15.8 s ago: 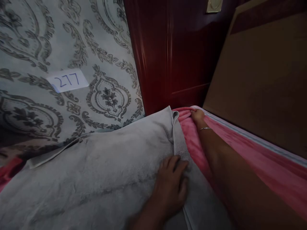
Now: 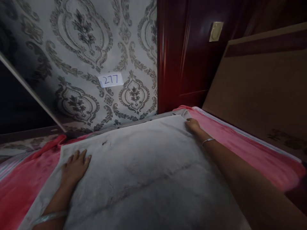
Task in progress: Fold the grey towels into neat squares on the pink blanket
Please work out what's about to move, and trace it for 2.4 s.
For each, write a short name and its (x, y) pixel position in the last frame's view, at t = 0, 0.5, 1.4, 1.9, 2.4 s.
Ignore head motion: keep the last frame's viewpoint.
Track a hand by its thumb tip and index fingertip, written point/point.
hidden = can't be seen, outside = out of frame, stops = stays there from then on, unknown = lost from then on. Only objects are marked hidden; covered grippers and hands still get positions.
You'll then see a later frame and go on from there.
grey towel: (144, 176) (138, 171) (147, 185) (160, 192) (164, 202)
left hand: (87, 155)/(84, 151) (89, 156)/(85, 150) (83, 164)/(78, 160) outside outside
right hand: (185, 123)/(185, 119) (181, 117)/(177, 116) (217, 146)/(213, 141) unknown

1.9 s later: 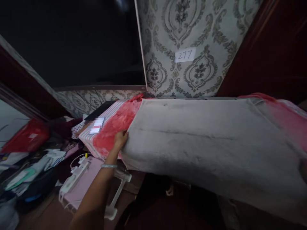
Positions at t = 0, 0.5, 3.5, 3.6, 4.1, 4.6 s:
grey towel: (197, 141) (200, 143) (193, 141) (190, 141) (187, 141) (183, 141)
left hand: (127, 133)/(127, 131) (124, 131)/(125, 132) (143, 105)/(141, 107) (144, 102)/(142, 105) (143, 100)/(141, 102) (148, 99)/(143, 96)

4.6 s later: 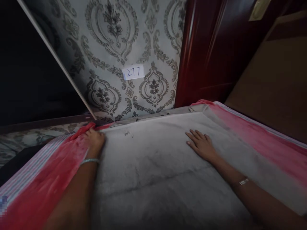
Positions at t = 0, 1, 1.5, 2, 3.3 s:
grey towel: (163, 176) (164, 169) stops
left hand: (103, 133)/(96, 129) (145, 136)/(141, 129) (115, 135)/(116, 130) (107, 130)/(109, 129) (112, 130)/(107, 127)
right hand: (188, 142)/(185, 134) (190, 119)/(190, 114) (195, 119)/(195, 114) (195, 118)/(195, 114) (194, 118)/(192, 114)

